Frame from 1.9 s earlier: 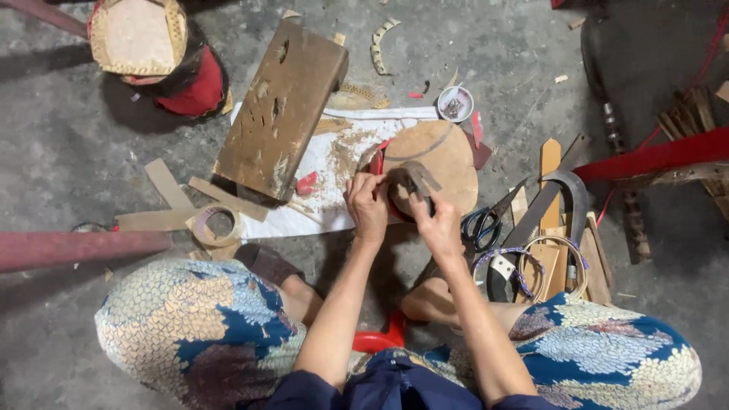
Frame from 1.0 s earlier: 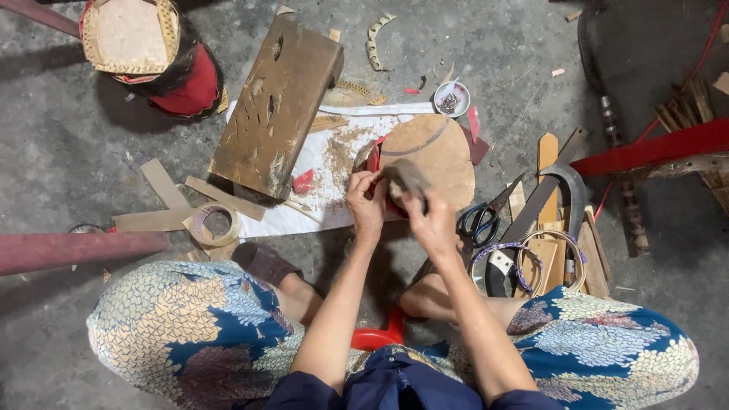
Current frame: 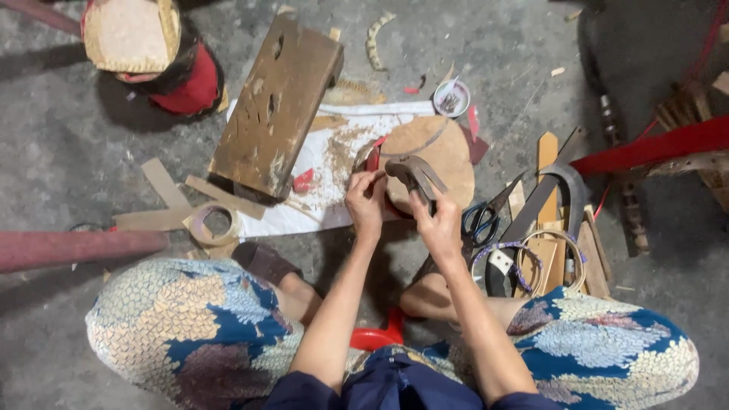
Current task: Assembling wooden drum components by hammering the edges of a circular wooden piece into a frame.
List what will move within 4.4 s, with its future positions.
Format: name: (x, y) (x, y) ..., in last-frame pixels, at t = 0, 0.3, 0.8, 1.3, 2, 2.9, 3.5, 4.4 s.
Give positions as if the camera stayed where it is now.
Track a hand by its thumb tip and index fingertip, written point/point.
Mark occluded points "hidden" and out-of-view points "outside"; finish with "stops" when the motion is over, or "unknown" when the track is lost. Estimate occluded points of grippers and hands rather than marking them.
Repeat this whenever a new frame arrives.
right hand: (416, 185)/(414, 205) (423, 186)/(419, 190) (421, 180)/(415, 192) (421, 194)/(421, 187) (416, 188)/(408, 203) (420, 189)/(411, 205) (402, 187)/(406, 183) (419, 181)/(417, 185)

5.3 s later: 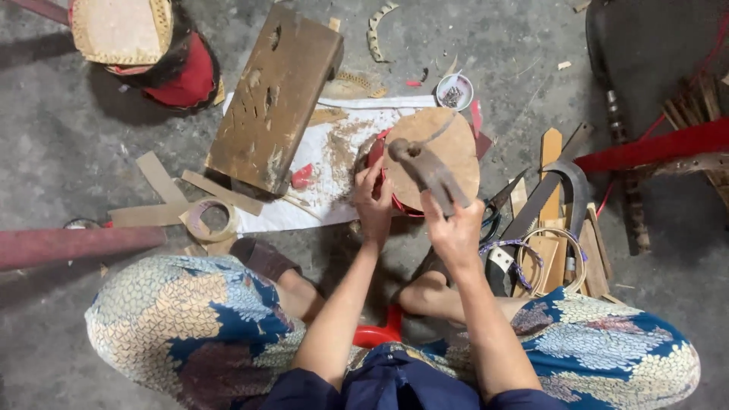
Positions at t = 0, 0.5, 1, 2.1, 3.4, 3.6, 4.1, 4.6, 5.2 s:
metal claw hammer: (427, 169) (434, 169) (426, 174) (421, 175) (477, 181) (464, 182) (437, 178) (420, 181) (451, 172)
left hand: (390, 178)/(382, 157) (393, 177)/(384, 160) (392, 175)/(387, 172) (394, 176)/(386, 161) (391, 169)/(391, 167) stops
right hand: (422, 189)/(423, 189) (433, 186)/(428, 177) (422, 189)/(425, 175) (422, 190)/(425, 186) (472, 190)/(461, 213) (462, 190)/(451, 212) (433, 186)/(426, 203) (415, 192)/(417, 199) (448, 197)/(452, 173)

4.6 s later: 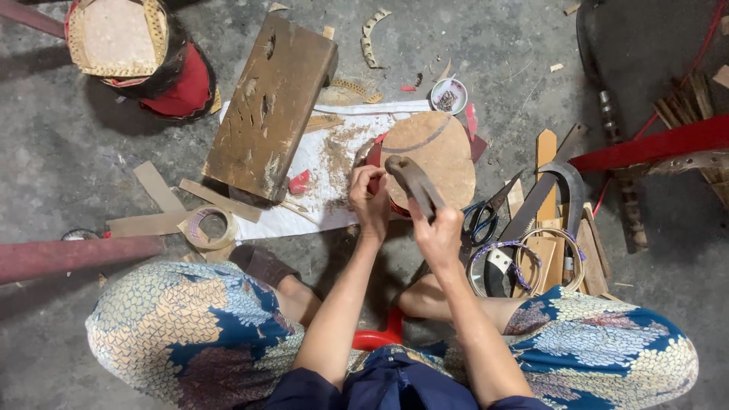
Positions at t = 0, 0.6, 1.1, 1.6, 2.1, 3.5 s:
metal claw hammer: (415, 183) (444, 174) (438, 178) (415, 184) stops
right hand: (409, 194)/(412, 202) (442, 199)/(446, 175) (439, 194)/(444, 173) (413, 193)/(413, 191) (418, 189)/(413, 193) (413, 197)/(412, 205)

